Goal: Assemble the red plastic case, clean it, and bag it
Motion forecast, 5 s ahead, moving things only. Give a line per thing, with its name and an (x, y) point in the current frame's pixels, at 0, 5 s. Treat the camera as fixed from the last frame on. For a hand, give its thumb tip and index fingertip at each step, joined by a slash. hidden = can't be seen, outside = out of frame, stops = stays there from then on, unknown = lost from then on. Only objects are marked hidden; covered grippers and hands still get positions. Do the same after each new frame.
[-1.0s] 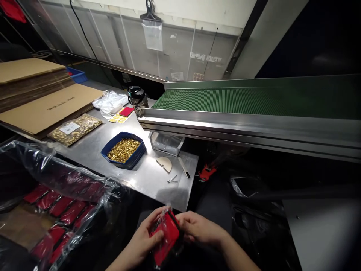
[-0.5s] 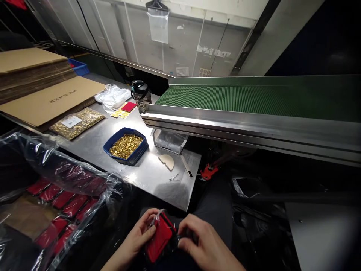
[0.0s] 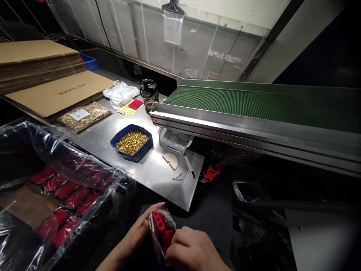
red plastic case: (162, 232) outside
small clear plastic bag: (162, 235) outside
left hand: (149, 217)/(164, 204) (78, 199)/(85, 197)
right hand: (168, 257)/(168, 258) (133, 141)/(136, 142)

